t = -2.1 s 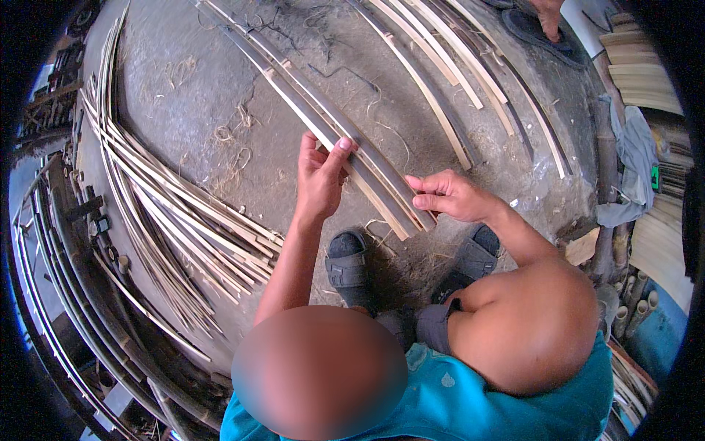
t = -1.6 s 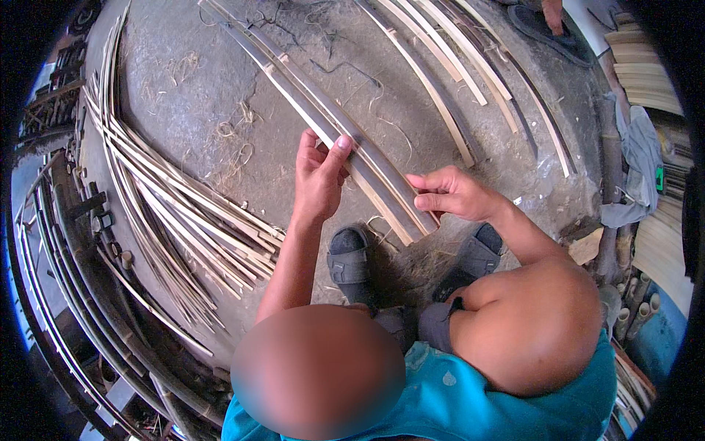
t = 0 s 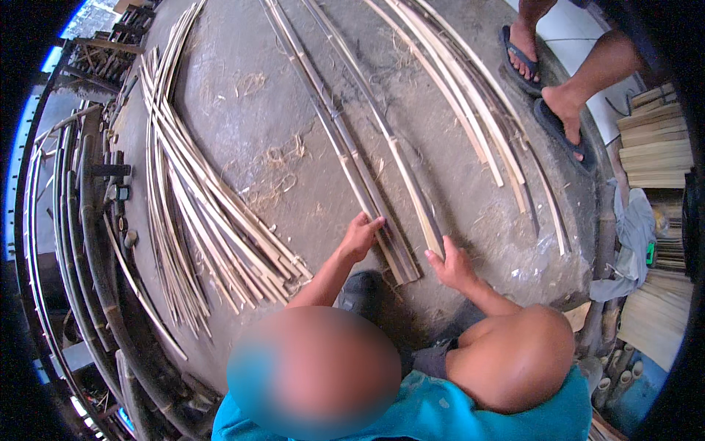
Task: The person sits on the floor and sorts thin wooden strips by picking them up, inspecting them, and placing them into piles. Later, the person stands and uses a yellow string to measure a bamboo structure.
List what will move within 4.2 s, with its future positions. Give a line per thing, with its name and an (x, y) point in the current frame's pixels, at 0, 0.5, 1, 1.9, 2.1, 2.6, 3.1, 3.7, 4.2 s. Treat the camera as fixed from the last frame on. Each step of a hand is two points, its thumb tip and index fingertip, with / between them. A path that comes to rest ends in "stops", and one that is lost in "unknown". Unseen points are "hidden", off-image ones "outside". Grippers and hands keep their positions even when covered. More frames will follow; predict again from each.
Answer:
bunch of split bamboo strips: (336, 130) (347, 152) (351, 157) (344, 143) (356, 154) (336, 110) (327, 107) (316, 109) (311, 115)
narrow bunch of bamboo strips: (381, 121) (384, 140) (328, 82) stops
dark bamboo strip: hidden hidden hidden hidden hidden hidden (138, 184) (156, 197) (124, 217)
left hand: (381, 221)/(382, 219) (389, 228)/(393, 222) (315, 138)/(310, 121) (234, 75)/(232, 71) (245, 107)/(243, 105) (372, 201)/(366, 198) (225, 226)/(219, 219) (217, 222)/(207, 222) (258, 207)/(267, 209)
right hand: (428, 256)/(443, 239) (420, 248)/(432, 218) (411, 297)/(410, 304) (418, 304)/(416, 308) (414, 298)/(415, 298) (398, 249)/(398, 253) (403, 246)/(404, 251) (394, 251)/(396, 255) (382, 256)/(381, 263)

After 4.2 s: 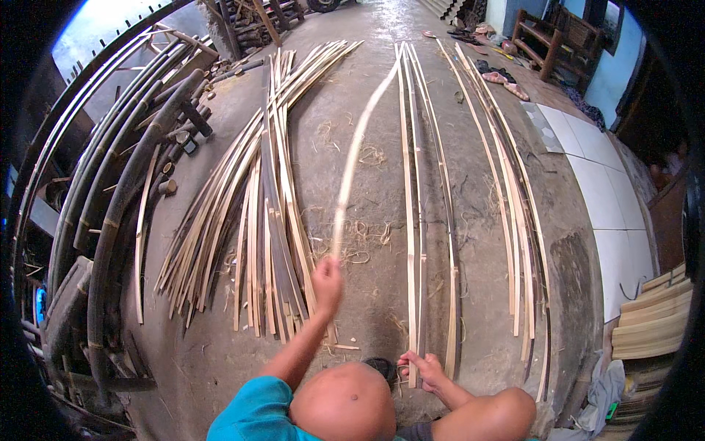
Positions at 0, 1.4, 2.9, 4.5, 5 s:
bunch of split bamboo strips: (416, 218) (424, 219) (425, 215) (456, 221) (451, 219)
left hand: (335, 261)/(340, 267) (400, 266)/(406, 272) (335, 231)/(337, 224) unknown
right hand: (410, 352)/(403, 358) (418, 350)/(408, 356) (426, 341)/(407, 356) (445, 354)/(424, 367) (444, 353)/(423, 364)

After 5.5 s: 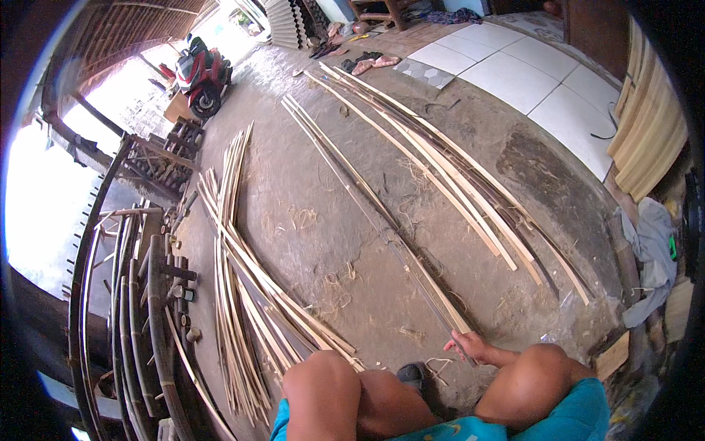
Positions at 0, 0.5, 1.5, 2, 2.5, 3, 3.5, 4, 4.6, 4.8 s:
bunch of split bamboo strips: (380, 225) (379, 227) (388, 251) (387, 252) (386, 255) (397, 259) (396, 262) (377, 243) (362, 236) (364, 229)
left hand: outside outside (364, 247)/(363, 242) (386, 243)/(380, 252) (316, 243)/(321, 246) (414, 283)/(418, 289) (408, 281)/(413, 285) (407, 283)/(413, 285) (241, 331)/(238, 327) (230, 353)/(228, 350)
right hand: (454, 332)/(447, 350) (454, 331)/(447, 350) (455, 342)/(456, 351) (462, 359)/(464, 365) (466, 364)/(467, 370) (440, 319)/(439, 326) (440, 311)/(434, 319) (437, 320)/(436, 323) (438, 325)/(437, 328) (441, 324)/(441, 328)

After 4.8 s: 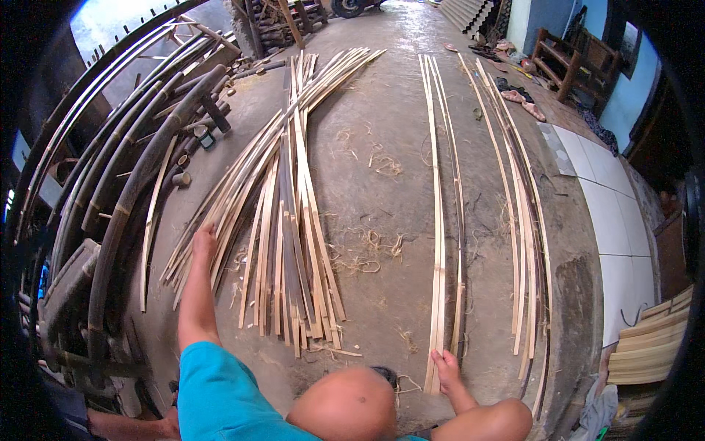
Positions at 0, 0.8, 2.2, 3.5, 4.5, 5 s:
bunch of split bamboo strips: (439, 223) (430, 229) (430, 258) hidden hidden hidden
narrow bunch of bamboo strips: (460, 209) (460, 209) (460, 209) (457, 232) (447, 261) (443, 262)
left hand: (213, 228)/(213, 223) (418, 276)/(420, 275) (418, 318)/(417, 318) (195, 231)/(186, 227) (421, 333)/(427, 339) (417, 336)/(422, 342)
right hand: (435, 352)/(430, 355) (419, 354)/(413, 359) (419, 351)/(415, 363) (443, 361)/(453, 350) (452, 252)/(453, 254) (447, 238)/(450, 245)

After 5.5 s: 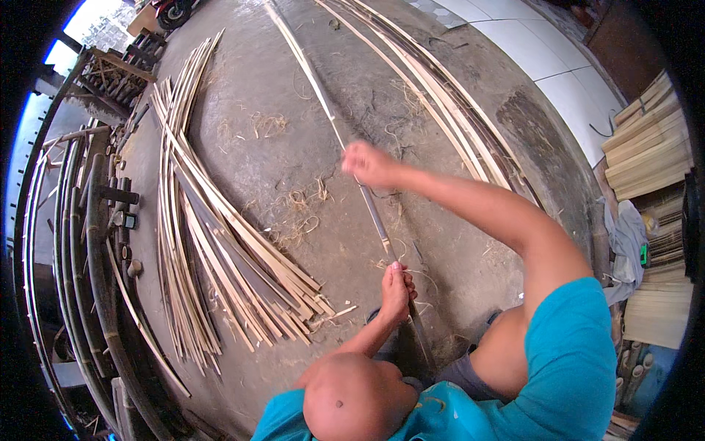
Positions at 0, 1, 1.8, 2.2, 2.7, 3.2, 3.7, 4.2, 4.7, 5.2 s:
narrow bunch of bamboo strips: (357, 176) (356, 163) (352, 145) (336, 146) (302, 168) (259, 174) (200, 205) (206, 193) hidden hidden
dark bamboo strip: hidden hidden (201, 203) (178, 231) (177, 239) (177, 239) (177, 239) hidden hidden hidden
left hand: (397, 263)/(406, 268) (382, 202)/(384, 201) (258, 230)/(265, 225) (215, 245)/(216, 242) (323, 228)/(329, 226) (182, 277)/(183, 277) (182, 284)/(169, 275) (285, 387)/(290, 349) (381, 353)/(408, 332) (384, 337)/(377, 325)
right hand: (344, 187)/(350, 191) (413, 277)/(413, 286) (421, 260)/(422, 265) (405, 261)/(410, 266) (344, 287)/(352, 288) (347, 306)/(362, 298) (280, 286)/(296, 290) (302, 280)/(315, 282) (406, 170)/(407, 184) (512, 336)/(510, 327)

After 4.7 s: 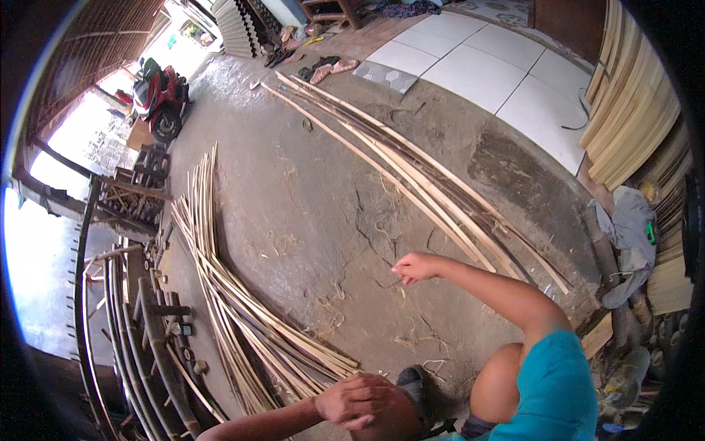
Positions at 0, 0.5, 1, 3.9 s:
left hand: (374, 415)/(390, 401) (387, 402)/(388, 391) unknown
right hand: (393, 269)/(399, 277) (490, 384)/(497, 373) (442, 313)/(464, 334) (163, 151)/(164, 151)

